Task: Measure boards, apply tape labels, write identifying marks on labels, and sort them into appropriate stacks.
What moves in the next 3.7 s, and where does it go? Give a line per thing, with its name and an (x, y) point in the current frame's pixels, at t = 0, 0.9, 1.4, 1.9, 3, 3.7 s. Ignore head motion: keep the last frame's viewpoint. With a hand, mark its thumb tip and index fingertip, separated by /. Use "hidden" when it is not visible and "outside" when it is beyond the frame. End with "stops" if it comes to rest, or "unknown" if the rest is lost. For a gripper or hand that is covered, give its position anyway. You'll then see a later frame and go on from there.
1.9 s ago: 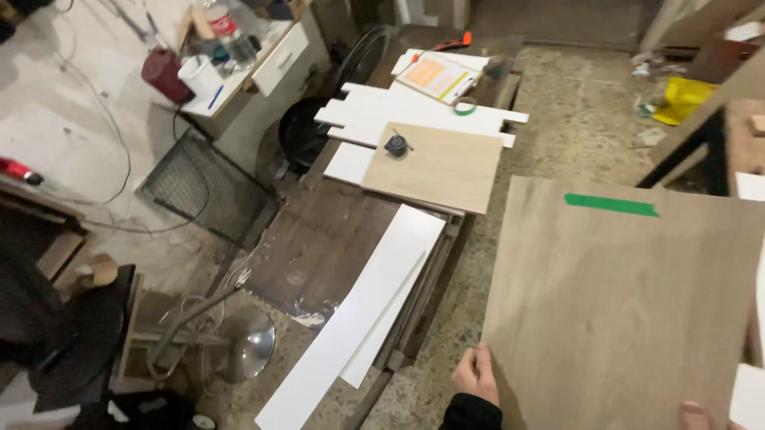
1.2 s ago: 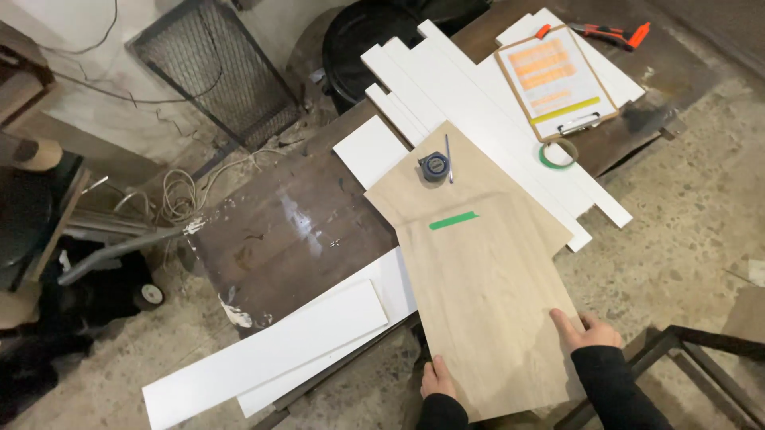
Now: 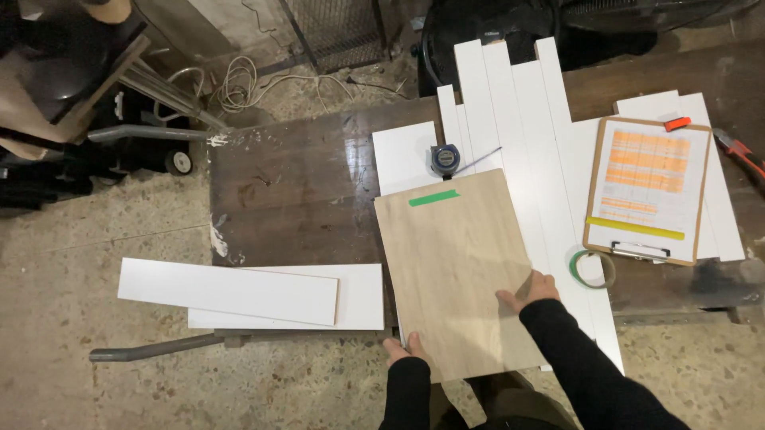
wood-grain board with green label: (460, 275) (535, 221) (553, 307) (553, 267) (512, 266) (521, 265)
light wood-grain board: hidden (548, 126) (555, 282) (559, 259) (525, 254) (532, 244)
left hand: (412, 332)/(395, 342) (405, 287)/(395, 276) (405, 267)/(403, 255) (442, 289)/(413, 255) (416, 285)/(395, 270) (408, 280)/(390, 257)
right hand: (501, 294)/(536, 274) (641, 252)/(620, 222) (632, 236)/(593, 263) (672, 298)/(638, 243) (594, 278)/(617, 250) (589, 280)/(615, 248)

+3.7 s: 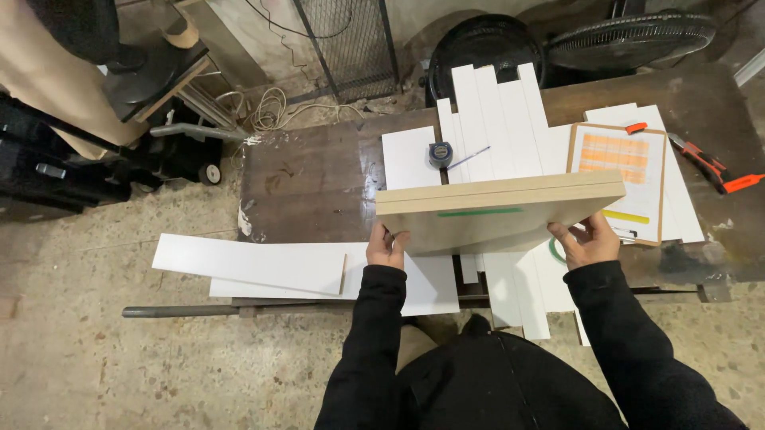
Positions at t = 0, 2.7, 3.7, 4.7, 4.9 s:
wood-grain board with green label: (497, 217) (518, 162) (477, 189) hidden hidden
light wood-grain board: (500, 185) (509, 221) (483, 208) (469, 280) (459, 288)
left hand: (407, 234)/(393, 217) (427, 233)/(371, 177) (406, 221)/(401, 205) (405, 243)/(392, 263) (405, 246)/(389, 264)
right hand: (550, 226)/(569, 202) (604, 163)/(628, 125) (552, 183)/(568, 169) (507, 213)/(520, 221) (494, 220)/(512, 230)

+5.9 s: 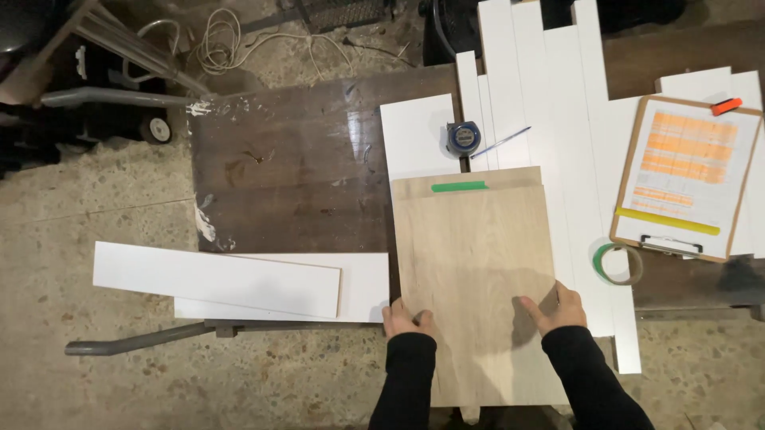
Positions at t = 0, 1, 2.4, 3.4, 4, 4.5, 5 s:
light wood-grain board: (476, 296) (483, 294) (492, 275) (474, 296) stops
green tape roll: (617, 263) (617, 263) (617, 263) (570, 288) (453, 400) outside outside
left hand: (426, 315)/(405, 299) (436, 301)/(407, 289) (442, 229)/(427, 204) (514, 331)/(486, 275) outside/(436, 408) outside outside
right hand: (521, 303)/(557, 286) (497, 271)/(523, 236) (437, 220)/(462, 188) (575, 327)/(587, 316) outside outside outside

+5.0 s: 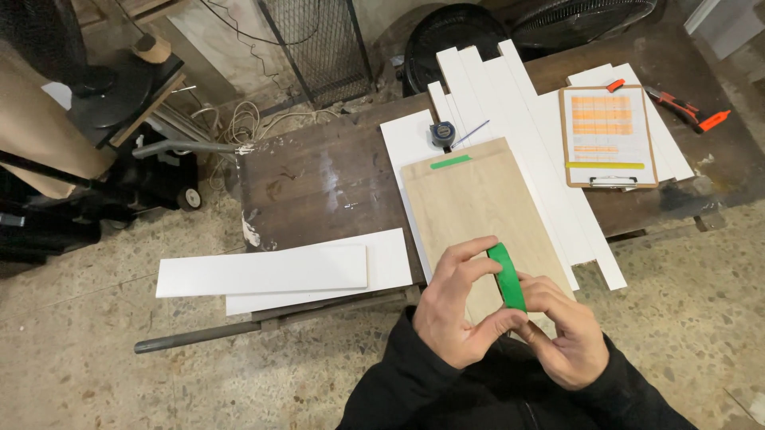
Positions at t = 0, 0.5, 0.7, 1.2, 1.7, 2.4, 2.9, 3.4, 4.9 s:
green tape roll: (508, 278) (511, 282) (510, 282) (512, 277) (509, 273) (513, 253) (506, 255) (508, 272) (546, 264)
green tape strip: hidden hidden hidden hidden hidden hidden hidden (481, 261) (518, 247)
left hand: (523, 319)/(494, 263) (528, 321)/(488, 269) (525, 315)/(489, 279) (521, 306)/(483, 260) (479, 271)/(479, 264) (474, 283)/(470, 275) (490, 267)/(479, 253) (452, 250)/(445, 247) (509, 237)/(496, 241)
right hand: (512, 323)/(511, 306) (512, 323)/(513, 308) (512, 320)/(512, 306) (517, 314)/(514, 300) (518, 307)/(513, 293) (525, 293)/(517, 271) (517, 297)/(510, 272) (515, 282)/(522, 289) (547, 249)/(555, 259)

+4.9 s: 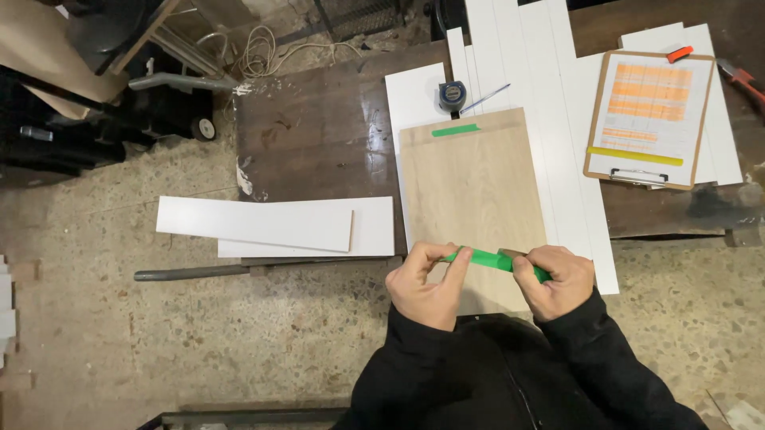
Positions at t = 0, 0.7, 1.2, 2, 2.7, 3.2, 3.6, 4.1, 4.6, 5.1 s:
green tape roll: (524, 264) (557, 176) (557, 176) (557, 176) (557, 176) (557, 176) (557, 176) (557, 176) hidden hidden
blue ballpoint pen: (485, 97) (485, 97) (485, 97) (485, 97) (485, 97) (485, 97) (481, 103) (461, 166) stops
green tape strip: (480, 257) (465, 210) (435, 160) (425, 141) (428, 142) (432, 134) stops
left hand: (465, 251)/(451, 254) (442, 224)/(428, 223) (424, 175)/(420, 180) (422, 159)/(418, 166) (423, 158)/(405, 167) (415, 166)/(402, 166) (376, 147)/(363, 131) (380, 146)/(366, 129) stops
right hand: (516, 260)/(524, 270) (518, 196)/(499, 200) (461, 165)/(468, 175) (453, 149)/(461, 153) (460, 152)/(476, 160) (487, 137)/(502, 139) (505, 105)/(502, 97) (454, 159)/(458, 157) (442, 160)/(446, 157) (443, 162)/(445, 158)

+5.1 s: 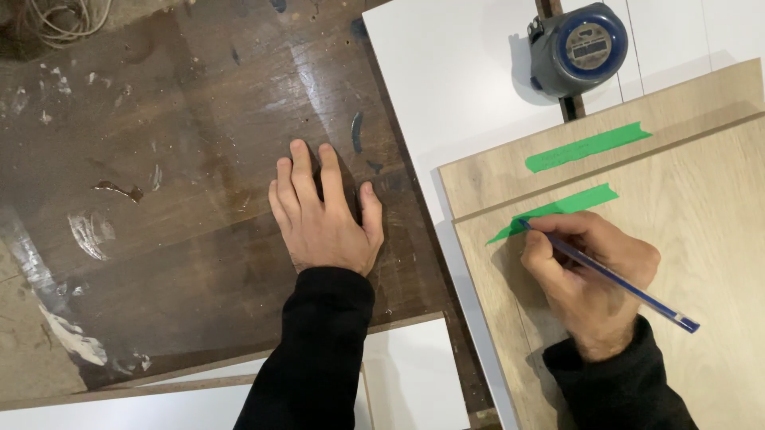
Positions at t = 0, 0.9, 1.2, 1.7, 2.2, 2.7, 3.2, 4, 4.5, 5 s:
blue ballpoint pen: (610, 276) (615, 277) (614, 279) (620, 281) (615, 276) (615, 277) (621, 276) (655, 279) (641, 266) (648, 268)
left hand: (365, 188)/(324, 148) (363, 186)/(326, 147) (361, 184)/(326, 145) (359, 183)/(326, 145) (357, 181)/(326, 143) stops
right hand: (535, 231)/(538, 220) (540, 229)/(545, 223) (541, 230)/(544, 225) (542, 230)/(547, 224) (543, 227)/(548, 221) (543, 226)/(550, 222) (549, 225)/(553, 220) (572, 219)/(577, 219) (565, 216)/(569, 218) (569, 216)/(571, 216)

